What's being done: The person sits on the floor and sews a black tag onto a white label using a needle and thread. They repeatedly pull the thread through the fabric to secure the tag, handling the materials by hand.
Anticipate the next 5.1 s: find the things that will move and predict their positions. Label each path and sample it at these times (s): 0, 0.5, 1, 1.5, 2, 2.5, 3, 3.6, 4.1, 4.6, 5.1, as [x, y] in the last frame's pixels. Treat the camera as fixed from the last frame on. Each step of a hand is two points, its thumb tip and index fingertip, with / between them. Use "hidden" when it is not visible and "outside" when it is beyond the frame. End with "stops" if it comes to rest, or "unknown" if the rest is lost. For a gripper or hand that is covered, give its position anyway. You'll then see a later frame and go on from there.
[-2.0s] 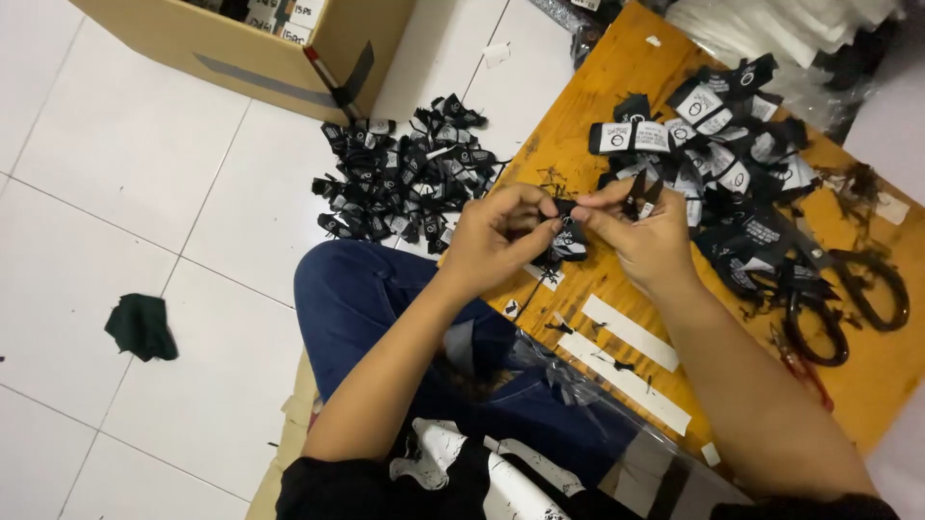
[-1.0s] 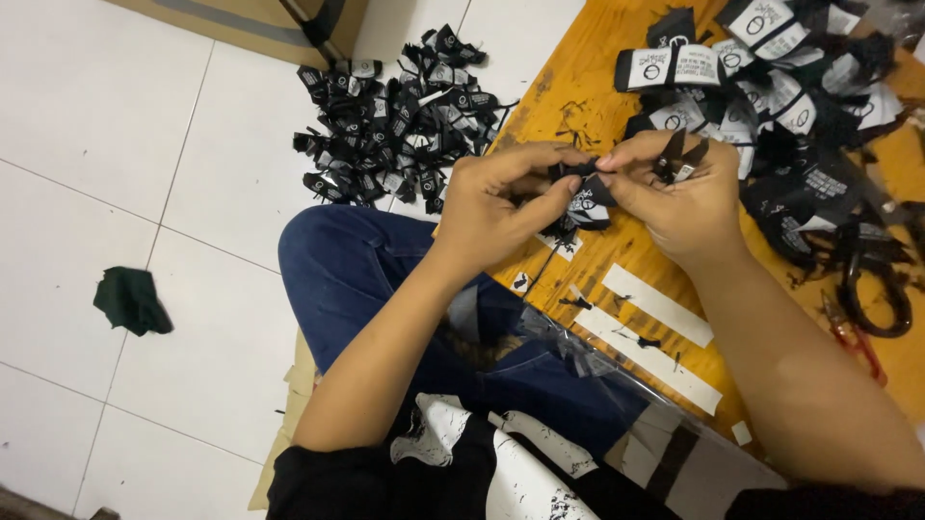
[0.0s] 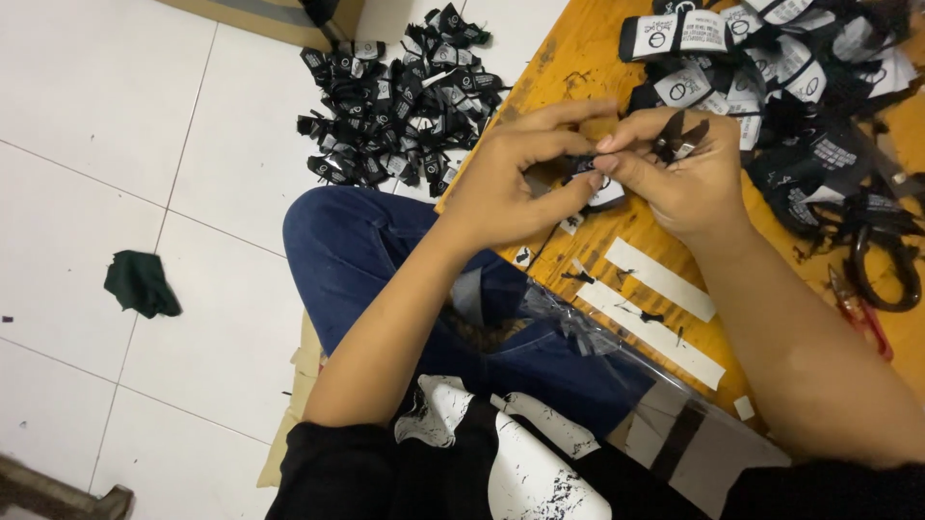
bundle of black and white fabric labels: [594, 182] [588, 172] [589, 176] [588, 175] [578, 166] [563, 160] [565, 165] [567, 163] [570, 166] stops
black thread snips: [678, 140] [701, 109] [751, 82] [680, 110] [688, 105] [608, 136] stops
left hand: [599, 184]/[602, 167] [584, 169]/[584, 189] [601, 176]/[613, 181] [606, 175]/[592, 194] [593, 163]/[598, 151] [580, 140]/[580, 148] [584, 147]/[586, 152] [585, 148]/[588, 149] [586, 150]/[589, 151] [593, 153]/[593, 161] [594, 154]/[593, 165]
right hand: [603, 165]/[615, 150] [622, 137]/[630, 122] [691, 94]/[693, 90] [610, 141]/[616, 132] [766, 78]/[643, 119] [630, 125]/[622, 180] [623, 128]/[624, 187] [623, 128]/[627, 188] [624, 125]/[623, 186] [618, 125]/[622, 188] [625, 120]/[624, 185]

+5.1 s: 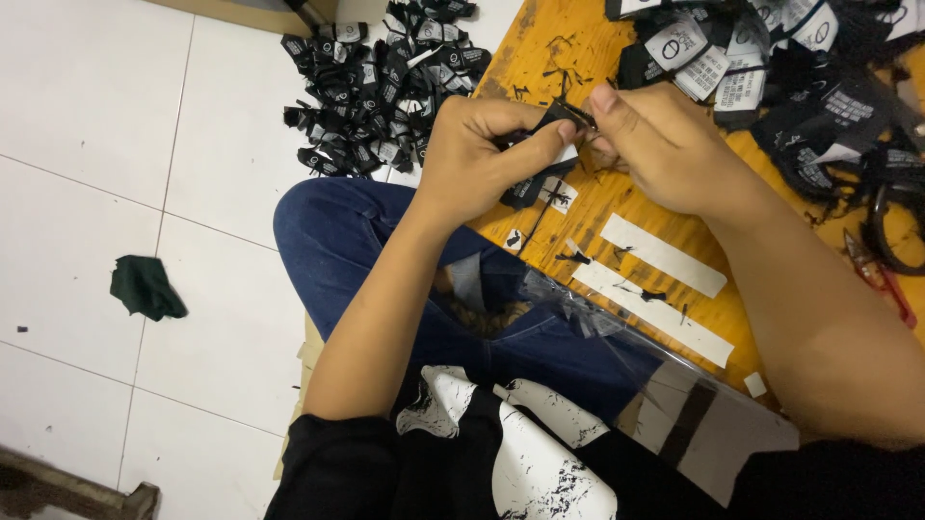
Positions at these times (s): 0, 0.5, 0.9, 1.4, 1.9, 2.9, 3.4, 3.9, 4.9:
bundle of black and white fabric labels: [549, 149] [548, 150] [554, 139] [550, 114] [559, 121] [562, 122] [566, 131] [564, 152] [564, 158]
black thread snips: [581, 116] [581, 118] [649, 89] [634, 112] [650, 88] [672, 91] [663, 81] [667, 81] [660, 73]
left hand: [566, 132]/[568, 144] [567, 135]/[571, 138] [568, 132]/[576, 133] [564, 133]/[515, 12] [567, 130]/[526, 21] [565, 126]/[545, 53] [560, 138]/[568, 114] [581, 143]/[583, 129] [579, 145]/[573, 149]
right hand: [599, 93]/[606, 163] [594, 97]/[610, 164] [581, 126]/[589, 106] [575, 145]/[585, 141] [579, 118]/[588, 94] [589, 123]/[605, 114] [584, 128]/[598, 101] [588, 125]/[591, 103] [591, 101]/[594, 96]

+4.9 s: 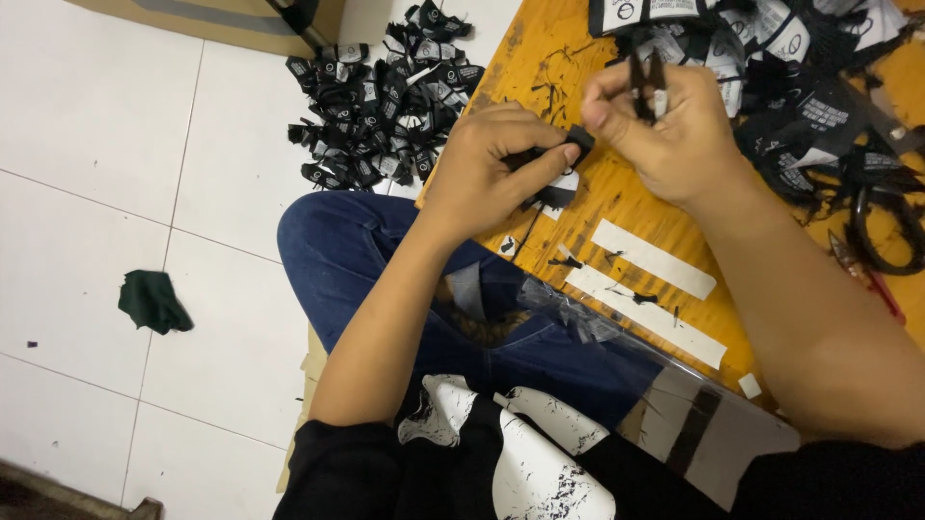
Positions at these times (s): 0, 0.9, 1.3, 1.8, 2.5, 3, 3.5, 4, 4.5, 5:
bundle of black and white fabric labels: [558, 168] [532, 144] [539, 150] stops
black thread snips: [647, 87] [588, 112] [583, 121] stops
left hand: [572, 155]/[566, 159] [540, 130]/[538, 121] [548, 131]/[548, 123] [552, 131]/[552, 126] [550, 131]/[549, 130] [550, 129]/[549, 128] [548, 131]/[548, 126] [546, 129]/[543, 123] [544, 129]/[545, 124] [548, 132]/[547, 130]
right hand: [584, 114]/[586, 109] [612, 78]/[617, 159] [603, 89]/[618, 164] [603, 87]/[617, 165] [604, 87]/[613, 161] [606, 86]/[613, 162] [603, 91]/[617, 166] [604, 90]/[618, 166] [603, 88]/[620, 165] [600, 94]/[625, 170]

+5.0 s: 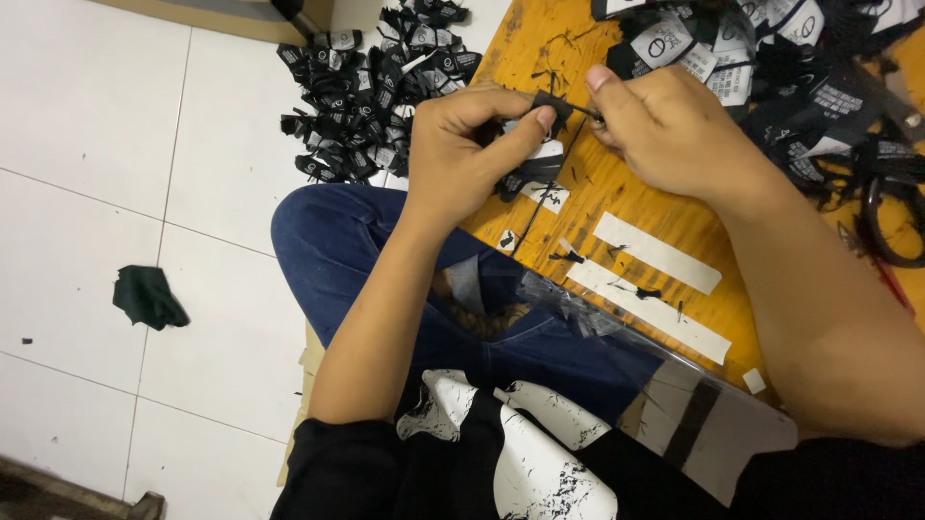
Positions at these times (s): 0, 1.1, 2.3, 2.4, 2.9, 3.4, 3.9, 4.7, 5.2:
left hand: [545, 121]/[544, 119] [553, 126]/[549, 124] [562, 138]/[562, 136] [564, 138]/[560, 135] [557, 133]/[557, 127] [553, 125]/[549, 119] [553, 127]/[549, 121] [553, 126]/[550, 120] [557, 134]/[555, 127]

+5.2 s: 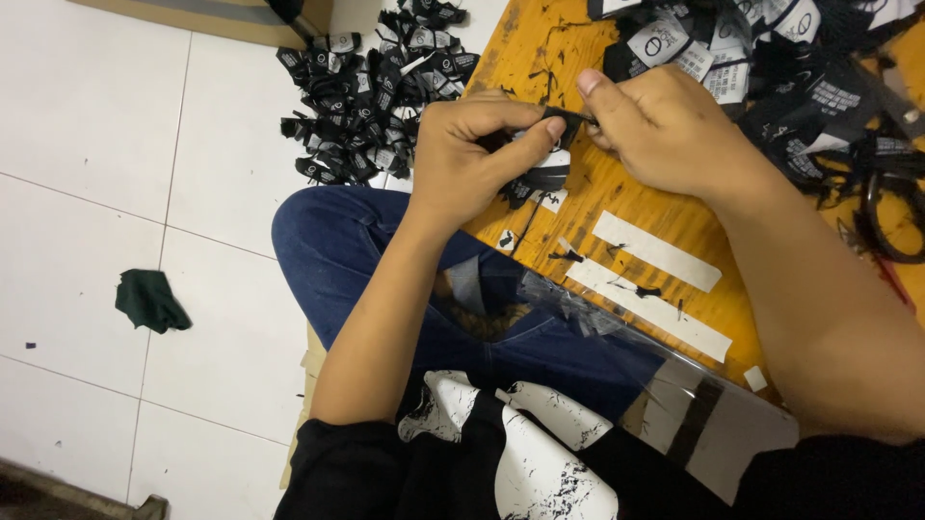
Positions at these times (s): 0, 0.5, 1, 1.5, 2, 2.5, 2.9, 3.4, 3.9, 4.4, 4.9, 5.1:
bundle of black and white fabric labels: [545, 155] [546, 154] [548, 156] [545, 141] [568, 126] [566, 102] [578, 106] [574, 111] [578, 116] [578, 121] [569, 129] [562, 145]
black thread snips: [584, 118] [586, 118] [580, 120] [642, 65] [668, 48] [647, 104] [677, 62] [669, 86] [670, 86] [675, 95] [661, 108] [650, 123]
left hand: [555, 134]/[552, 127] [556, 132]/[553, 126] [560, 134]/[559, 132] [556, 122]/[553, 110] [575, 153]/[565, 102] [564, 122]/[545, 35] [563, 142]/[562, 108] [577, 139]/[555, 48] [583, 143]/[574, 109] [577, 139]/[567, 94] [568, 132]/[562, 83] [560, 138]/[577, 104]
right hand: [588, 85]/[607, 157] [588, 79]/[607, 154] [586, 85]/[621, 162] [620, 84]/[600, 102] [604, 96]/[608, 79] [580, 152]/[584, 134] [581, 111]/[618, 81] [584, 102]/[601, 91] [593, 90]/[604, 84] [582, 100]/[598, 64] [578, 111]/[591, 102] [573, 117]/[581, 112]

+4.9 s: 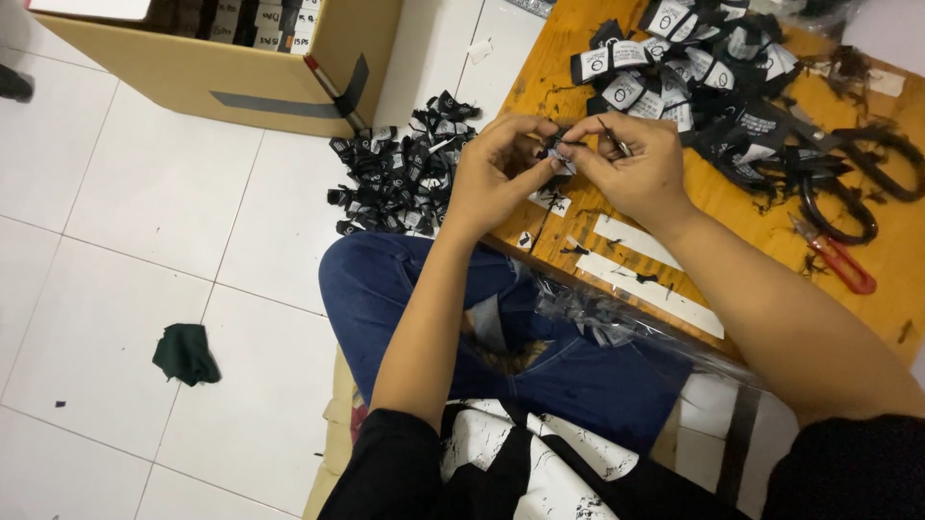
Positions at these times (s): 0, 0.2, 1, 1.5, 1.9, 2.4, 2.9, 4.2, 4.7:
bundle of black and white fabric labels: [558, 159] [554, 169] [538, 161] [545, 167] [542, 164] [528, 147] [529, 154] [536, 156] [537, 158]
black thread snips: [614, 140] [609, 149] [628, 104] [627, 105] [685, 85] [575, 137] [564, 145] stops
left hand: [558, 163]/[551, 131] [553, 166]/[561, 143] [551, 160]/[560, 158] [560, 169]/[563, 165] [559, 169]/[561, 164] [544, 151]/[549, 146] [547, 153]/[549, 152] [550, 161]/[557, 159] [553, 162]/[557, 162]
right hand: [563, 147]/[570, 138] [560, 150]/[564, 144] [583, 126]/[586, 122] [585, 121]/[587, 126] [664, 75]/[644, 92] [589, 125]/[589, 173] [578, 135]/[584, 179] stops

